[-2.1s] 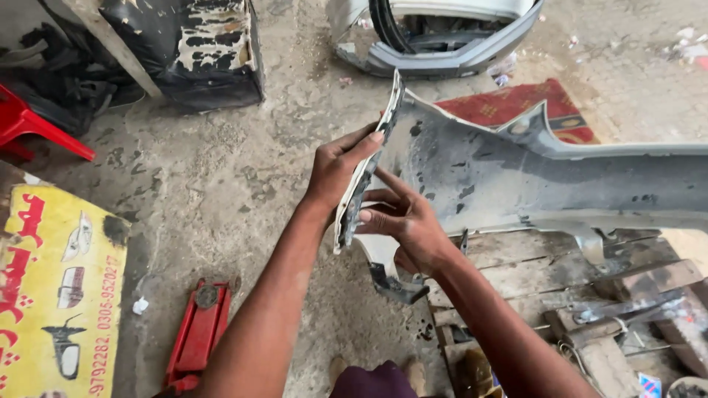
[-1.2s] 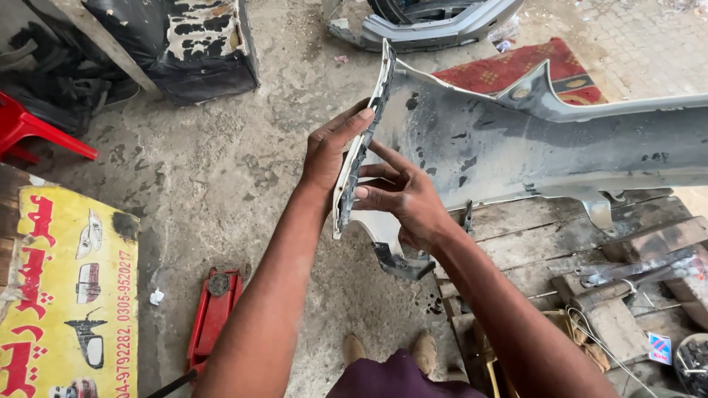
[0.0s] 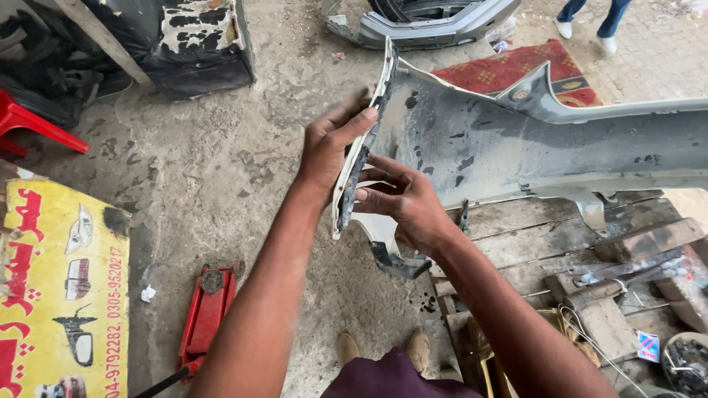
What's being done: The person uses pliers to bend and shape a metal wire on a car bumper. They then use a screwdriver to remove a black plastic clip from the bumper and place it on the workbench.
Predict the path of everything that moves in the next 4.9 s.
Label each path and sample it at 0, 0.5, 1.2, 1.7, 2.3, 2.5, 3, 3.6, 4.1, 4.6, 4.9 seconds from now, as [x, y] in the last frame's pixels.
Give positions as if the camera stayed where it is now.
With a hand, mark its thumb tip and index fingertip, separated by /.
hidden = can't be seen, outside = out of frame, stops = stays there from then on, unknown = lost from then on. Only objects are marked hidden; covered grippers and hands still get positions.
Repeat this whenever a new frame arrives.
white car bumper with grey inside: [542, 148] [542, 147] [535, 156] [531, 150] [520, 154] [519, 154] [518, 157] [525, 163] [522, 158] [526, 161] [537, 164]
black plastic bumper clip: [354, 177] [410, 127] [413, 130] [417, 130] [412, 134] [414, 134] [413, 133] [420, 133] [416, 151] [422, 150] [423, 183]
purple-handled screwdriver: hidden hidden [501, 346] [501, 346] [501, 346] [507, 344] [522, 340] [542, 333] [474, 201] [461, 169] [458, 193]
left hand: [372, 112]/[363, 90] [420, 132]/[410, 113] [412, 137]/[391, 146] [416, 138]/[399, 133] [413, 143]/[397, 144] [411, 144]/[392, 149] [412, 145]/[397, 143] [416, 146]/[399, 148] [414, 155]/[403, 158] [423, 158]/[401, 155] [423, 187]/[414, 177]
right hand: [354, 195]/[366, 158] [399, 155]/[403, 131] [464, 204]/[462, 200] [506, 326]/[519, 334] [495, 334]/[508, 342] [510, 341]/[501, 344] [500, 341]/[512, 340] [526, 303]/[546, 310] [487, 200]/[499, 197] [428, 166]/[441, 152] [425, 201]/[427, 185]

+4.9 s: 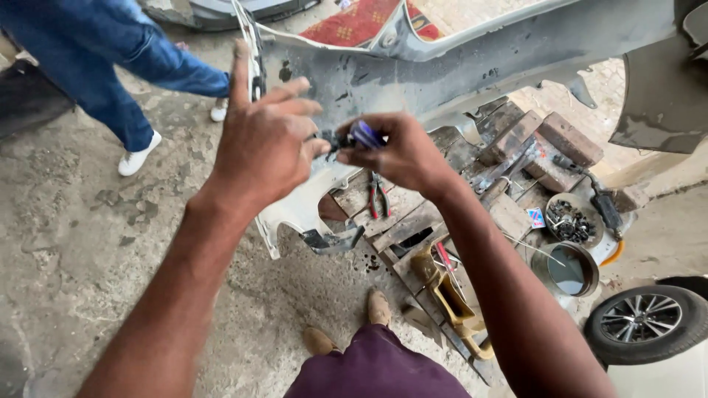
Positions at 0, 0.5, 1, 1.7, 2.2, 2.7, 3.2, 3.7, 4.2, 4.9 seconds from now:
white car bumper with grey inside: [426, 86] [445, 85] [423, 85] [414, 83] [406, 85] [406, 78] [401, 79] [397, 81] [400, 79] [398, 85]
black plastic bumper clip: [330, 142] [354, 164] [342, 152] [356, 157] [351, 155] [351, 158] [352, 158] [348, 162] [347, 164] [346, 171]
purple-handled screwdriver: [367, 138] [397, 156] [390, 147] [430, 131] [432, 118] [377, 107] [369, 111] [347, 113] [359, 113] [342, 135]
left hand: [330, 146]/[318, 139] [350, 173]/[315, 171] [339, 156]/[319, 154] [339, 160]/[324, 149] [337, 157]/[324, 152] [340, 162]/[323, 159] [342, 166]/[322, 166] [339, 168]/[318, 176] [328, 170]/[314, 186] [317, 173]/[311, 197]
right hand: [338, 158]/[334, 141] [371, 173]/[371, 159] [360, 164]/[363, 147] [414, 131]/[420, 116] [430, 112]/[453, 83] [398, 94]/[444, 35] [381, 95]/[426, 49] [355, 92]/[402, 56] [363, 94]/[422, 46] [354, 102]/[377, 66]

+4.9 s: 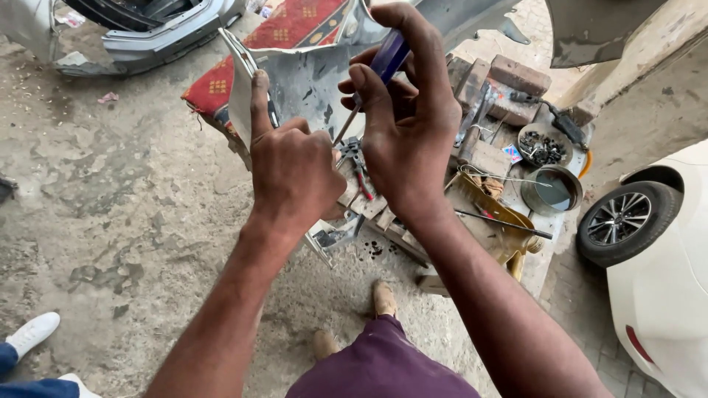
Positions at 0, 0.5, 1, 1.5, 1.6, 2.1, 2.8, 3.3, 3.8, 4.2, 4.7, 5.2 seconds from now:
white car bumper with grey inside: [374, 50] [375, 52] [377, 51] [383, 51] [383, 50] [379, 50] [388, 53] [382, 52] [381, 52] [382, 56] [395, 36] [397, 21]
black plastic bumper clip: [347, 148] [351, 148] [353, 146] [353, 147] [355, 145] [354, 147] [350, 144] [347, 141] [346, 142] [349, 133] [372, 121] [381, 91]
purple-handled screwdriver: [371, 86] [377, 85] [390, 82] [390, 83] [389, 84] [389, 89] [392, 80] [388, 75] [385, 79] [443, 79] [389, 83] [372, 25]
left hand: [320, 159]/[323, 183] [330, 161]/[328, 181] [331, 159]/[329, 176] [331, 159]/[335, 179] [329, 160]/[335, 181] [342, 154]/[329, 170] [342, 151]/[322, 159] [339, 147]/[318, 158] [341, 149]/[320, 157] [344, 140]/[325, 148] [362, 133]/[353, 129] [376, 98]/[364, 93]
right hand: [358, 63]/[381, 15] [354, 63]/[396, 3] [379, 68]/[415, 11] [379, 71]/[423, 11] [379, 70]/[426, 12] [378, 72]/[427, 15] [382, 64]/[420, 9] [377, 59]/[413, 3] [374, 61]/[409, 2] [442, 60]/[468, 13] [370, 6]/[360, 48] outside

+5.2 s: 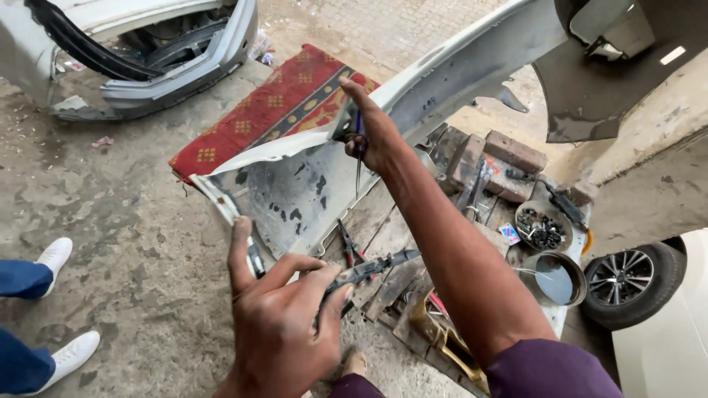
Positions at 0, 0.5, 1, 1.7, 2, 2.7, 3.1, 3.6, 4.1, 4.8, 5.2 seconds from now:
white car bumper with grey inside: [387, 127] [379, 129] [370, 138] [374, 144] [373, 137] [387, 122] [396, 106] stops
black plastic bumper clip: [360, 272] [314, 244] [313, 264] [308, 286] [340, 257] [327, 168] [328, 123] [387, 126] [398, 143] [413, 151] [419, 157]
purple-handled screwdriver: [360, 144] [357, 150] [364, 180] [375, 289] [414, 278] [395, 175] [388, 142] [443, 154] [445, 168] [457, 177] [466, 189]
left hand: [353, 279]/[339, 274] [295, 249]/[286, 243] [301, 269]/[286, 261] [315, 285]/[296, 269] [244, 255]/[250, 214] [188, 83]/[215, 93] [304, 95]/[309, 119] [369, 128]/[386, 111] [392, 150]/[408, 148] [402, 155]/[414, 152] [406, 153]/[414, 151]
right hand: [340, 83]/[339, 114] [313, 98]/[327, 117] [337, 162]/[341, 165] [334, 305]/[345, 288] [368, 268]/[384, 272] [349, 175]/[357, 177] [347, 132]/[359, 137] [409, 140]/[417, 145] [413, 149]/[419, 153] [439, 154]/[436, 167] [462, 167]/[465, 167]

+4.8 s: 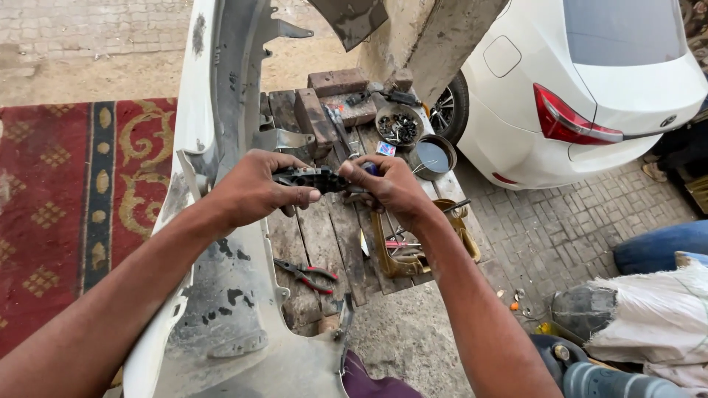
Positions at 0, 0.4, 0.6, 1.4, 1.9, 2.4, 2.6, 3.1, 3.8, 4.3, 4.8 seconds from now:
black plastic bumper clip: [316, 180] [318, 176] [317, 173] [303, 169] [305, 169] [303, 170] [305, 172] [294, 171] [294, 174] [294, 169] [300, 170]
purple-handled screwdriver: [372, 172] [378, 171] [383, 135] [327, 110] [324, 108] [310, 106] [314, 124] [297, 111] [295, 109] [276, 102] [295, 96]
left hand: [317, 196]/[316, 178] [312, 186]/[308, 174] [309, 171]/[306, 164] [312, 172]/[310, 171] [311, 174]/[308, 173] [309, 175]/[305, 170] [310, 177]/[307, 172] [299, 171]/[296, 172] [297, 174]/[290, 190] [298, 172]/[291, 183] [301, 172]/[298, 171]
right hand: [343, 166]/[343, 174] [361, 157]/[358, 152] [372, 132]/[369, 116] [303, 92]/[342, 31] [293, 94]/[331, 37] [281, 92]/[303, 64] [343, 55]/[313, 81] [308, 46]/[301, 83] [303, 36]/[293, 67] [269, 26]/[257, 30] [280, 59]/[283, 20]

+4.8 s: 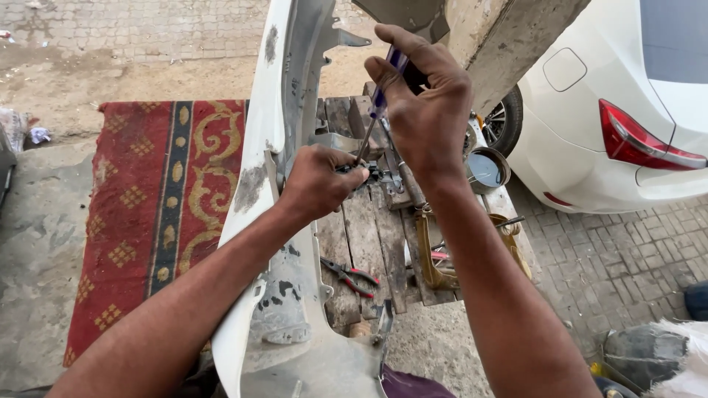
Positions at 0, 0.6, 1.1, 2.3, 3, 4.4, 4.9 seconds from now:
black plastic bumper clip: [366, 172] [365, 167] [365, 168] [365, 166] [345, 157] [352, 158] [351, 160]
purple-handled screwdriver: [381, 102] [384, 86] [379, 99] [382, 100] [370, 142] hidden hidden
left hand: [368, 174]/[364, 173] [367, 169]/[364, 171] [368, 169]/[364, 168] [371, 170]/[365, 161] [357, 145]/[357, 175] [365, 151]/[357, 182] [367, 154]/[356, 184]
right hand: [371, 67]/[380, 32] [375, 58]/[387, 27] [384, 51]/[386, 19] [389, 51]/[391, 20] [353, 149]/[357, 152] [361, 154]/[368, 169] [361, 152]/[373, 170]

